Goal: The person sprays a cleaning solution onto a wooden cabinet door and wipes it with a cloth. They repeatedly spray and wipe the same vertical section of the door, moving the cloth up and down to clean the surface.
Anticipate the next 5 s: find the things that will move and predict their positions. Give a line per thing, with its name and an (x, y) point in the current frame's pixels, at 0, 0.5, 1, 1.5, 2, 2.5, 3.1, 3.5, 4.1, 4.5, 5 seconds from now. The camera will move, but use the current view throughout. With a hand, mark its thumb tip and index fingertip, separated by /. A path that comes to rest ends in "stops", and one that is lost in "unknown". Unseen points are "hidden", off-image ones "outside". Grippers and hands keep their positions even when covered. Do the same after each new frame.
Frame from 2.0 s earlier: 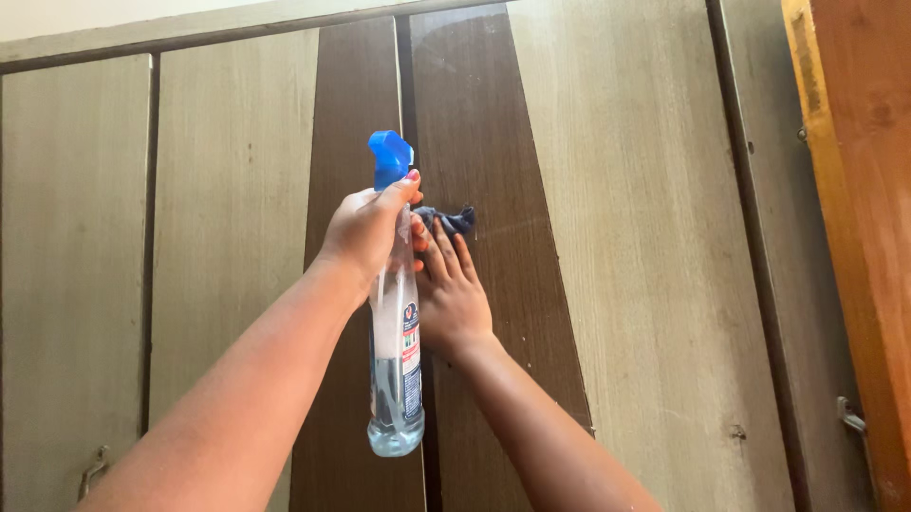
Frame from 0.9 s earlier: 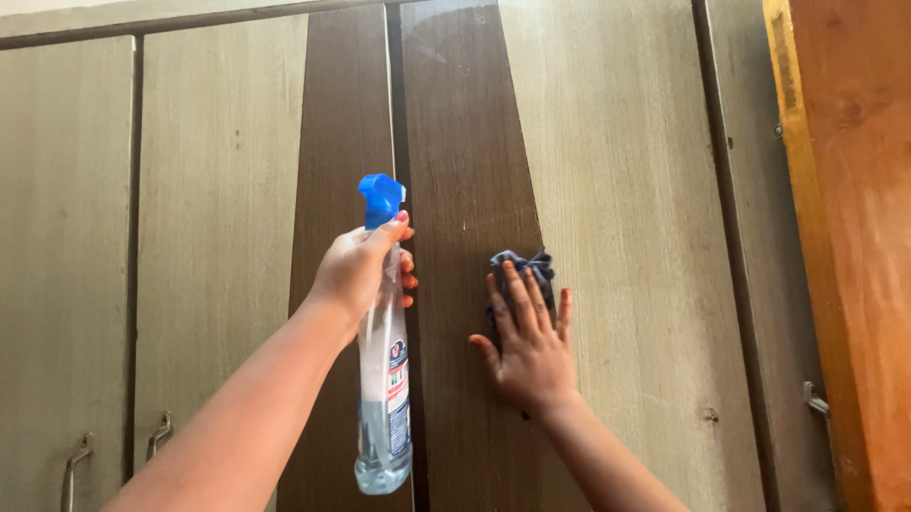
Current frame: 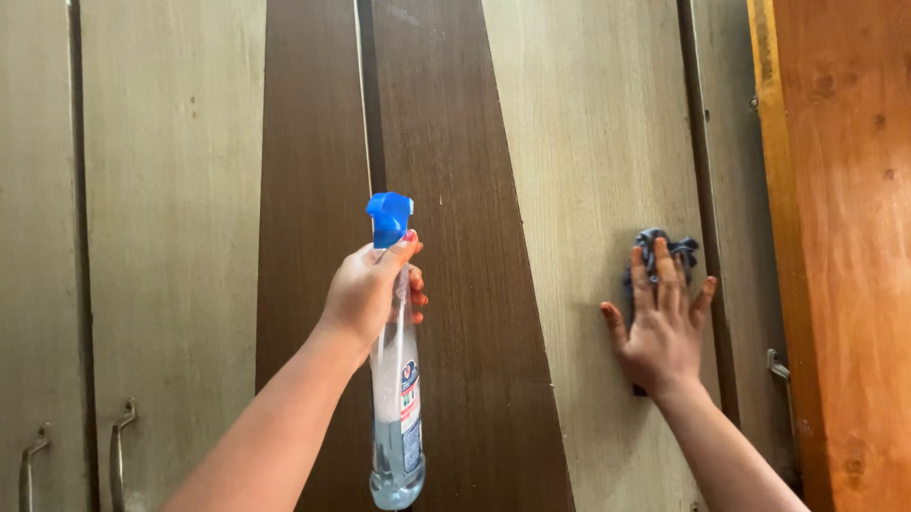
clear spray bottle with blue nozzle: (394, 354) (395, 374) (418, 414) (428, 425) (429, 430) (419, 445) (416, 468) (411, 508) outside outside outside
dark blue-grey cloth: (660, 270) (699, 279) (641, 288) (608, 296) (542, 301) (476, 313) (453, 301) (424, 313) (430, 392) (394, 439) (495, 413)
left hand: (411, 235)/(421, 254) (411, 260)/(414, 283) (432, 307)/(437, 327) (440, 315)/(441, 340) (436, 325)/(449, 331) (422, 341)/(437, 343) (423, 363)/(437, 360) (414, 398)/(427, 390) (426, 434)/(440, 421) (440, 459)/(453, 444) (467, 474)/(473, 458)
right hand: (606, 306)/(642, 248) (640, 302)/(693, 257) (574, 333)/(618, 278) (539, 345)/(584, 292) (479, 362)/(505, 304) (472, 369)/(459, 327) (433, 347)/(431, 297) (425, 369)/(400, 328) (428, 478)/(411, 430) (434, 500)/(422, 457) (495, 447)/(482, 405)

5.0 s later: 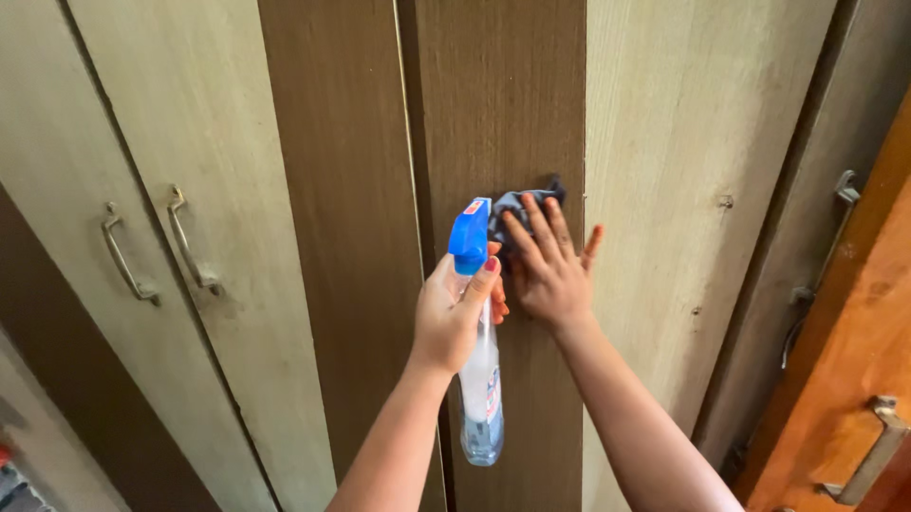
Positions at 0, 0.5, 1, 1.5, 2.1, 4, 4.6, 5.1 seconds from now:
clear spray bottle with blue nozzle: (480, 341) (512, 353) (532, 356) (542, 362) (541, 360) (488, 375) (489, 386) (487, 397)
dark blue-grey cloth: (522, 218) (632, 217) (694, 227) (698, 238) (689, 222) hidden (448, 67) (436, 147)
left hand: (490, 263)/(497, 253) (532, 275)/(535, 264) (555, 279)/(558, 268) (561, 289)/(564, 277) (555, 292)/(560, 280) (492, 310)/(501, 292) (492, 321)/(499, 300) (488, 330)/(496, 307)
right hand: (518, 248)/(510, 209) (608, 245)/(621, 204) (677, 252)/(695, 211) (677, 270)/(698, 232) (662, 250)/(681, 206) unknown

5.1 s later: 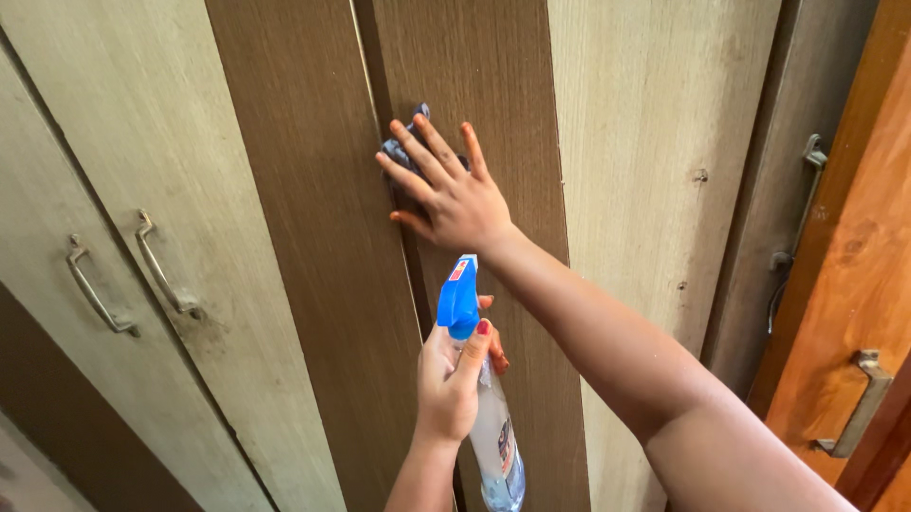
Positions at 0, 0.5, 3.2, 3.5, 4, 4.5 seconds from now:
clear spray bottle with blue nozzle: (488, 393) (481, 406) (498, 156) (498, 169) (513, 207) (525, 235)
dark blue-grey cloth: (411, 145) (411, 223) hidden (726, 33) (735, 73) (726, 94)
left hand: (482, 325)/(487, 301) (477, 336)/(480, 312) (500, 36)/(522, 48) (500, 49)/(522, 61) (520, 91)/(536, 101) (539, 127)/(549, 138)
right hand: (392, 216)/(381, 153) (403, 284)/(387, 233) unknown

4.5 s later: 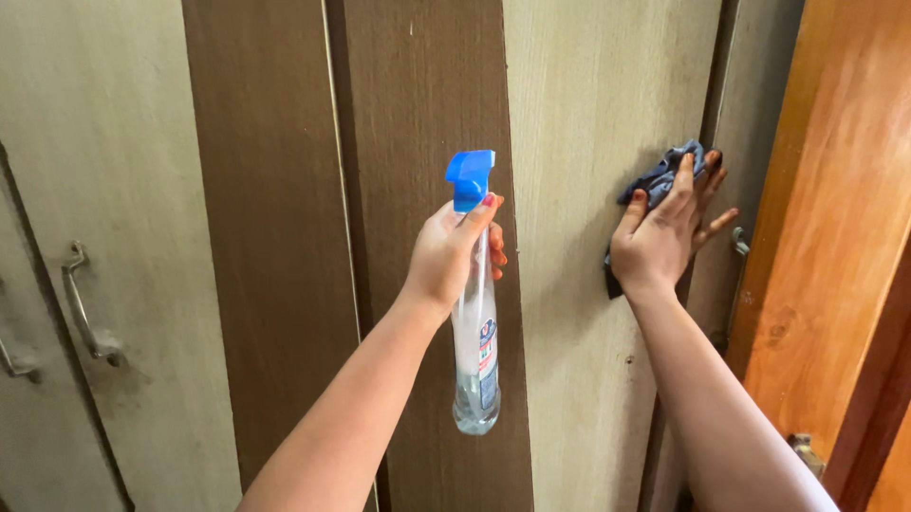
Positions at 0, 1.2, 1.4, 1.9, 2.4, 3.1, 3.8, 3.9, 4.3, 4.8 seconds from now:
clear spray bottle with blue nozzle: (474, 299) (451, 312) (445, 314) (433, 337) (432, 368) (446, 383) (466, 393) (469, 398) (478, 404) (467, 410)
dark blue-grey cloth: (659, 188) (505, 186) (478, 183) (396, 209) (366, 263) (476, 260) (572, 284) (585, 288) (627, 297) (639, 304)
left hand: (491, 199)/(502, 209) (462, 215)/(477, 218) (454, 216)/(468, 225) (440, 242)/(455, 240) (447, 272)/(460, 270) (457, 295)/(464, 292) (476, 314)/(481, 304) (476, 318)/(482, 307) (485, 327)/(490, 316) (476, 341)/(478, 328)
right hand: (643, 194)/(695, 154) (474, 229)/(504, 173) (451, 233)/(458, 181) (443, 253)/(405, 218) (353, 318)/(352, 263) (455, 304)/(470, 261) (542, 301)/(589, 267) (556, 302)/(602, 271) (607, 303)/(659, 276) (619, 309)/(670, 286)

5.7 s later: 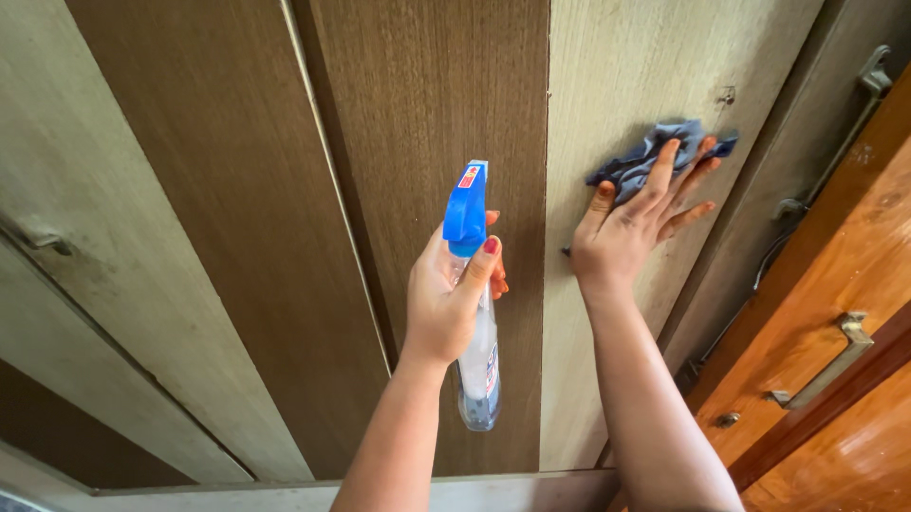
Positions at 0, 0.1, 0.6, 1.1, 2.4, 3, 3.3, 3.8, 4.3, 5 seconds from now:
clear spray bottle with blue nozzle: (477, 310) (476, 310) (459, 318) (396, 333) (382, 375) (382, 382) (398, 353) (428, 357) (469, 375) (504, 372)
dark blue-grey cloth: (652, 161) (642, 162) (585, 172) (480, 183) (456, 276) (471, 192) (458, 202) (471, 278) (548, 243) (630, 164)
left hand: (494, 243)/(495, 220) (493, 243)/(494, 220) (474, 253)/(475, 230) (396, 269)/(401, 241) (377, 309)/(393, 271) (378, 315)/(392, 276) (402, 280)/(410, 252) (437, 283)/(444, 260) (489, 304)/(490, 284) (530, 314)/(525, 307)
right hand: (612, 177)/(677, 144) (600, 180)/(664, 146) (543, 195)/(597, 156) (444, 218)/(478, 172) (459, 286)/(476, 264) (435, 210)/(419, 159) (414, 223)/(411, 180) (425, 313)/(427, 276) (522, 245)/(514, 212) (613, 165)/(624, 116)

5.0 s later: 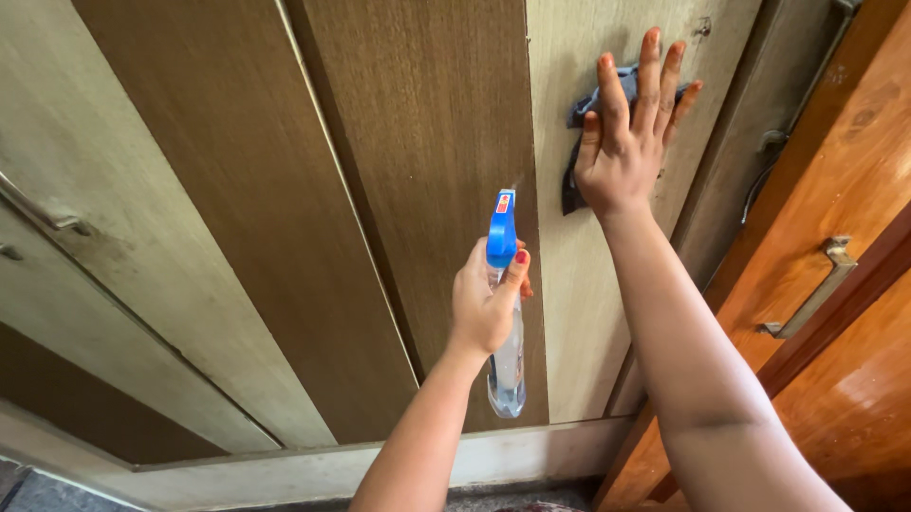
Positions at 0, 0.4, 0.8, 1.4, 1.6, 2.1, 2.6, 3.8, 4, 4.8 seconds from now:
clear spray bottle with blue nozzle: (505, 313) (523, 312) (547, 312) (552, 311) (534, 306) (495, 301) (479, 304) (426, 321) (421, 320) (422, 336)
dark blue-grey cloth: (615, 107) (618, 146) (600, 241) (597, 248) (587, 199) (560, 37) (523, 157) (402, 24) (392, 74) (456, 195)
left hand: (526, 256)/(522, 253) (547, 257)/(545, 244) (572, 255)/(569, 242) (574, 256)/(570, 234) (554, 250)/(549, 230) (510, 244)/(508, 222) (491, 249)/(491, 227) (434, 265)/(439, 236) (426, 264)/(431, 235) (427, 280)/(435, 251)
right hand: (599, 109)/(606, 58) (594, 154)/(602, 112) (578, 250)/(584, 221) (578, 256)/(579, 228) (567, 208)/(565, 172) (520, 51)/outside (487, 185)/(483, 146) (362, 61)/outside (359, 120)/(329, 57) (414, 225)/(399, 186)

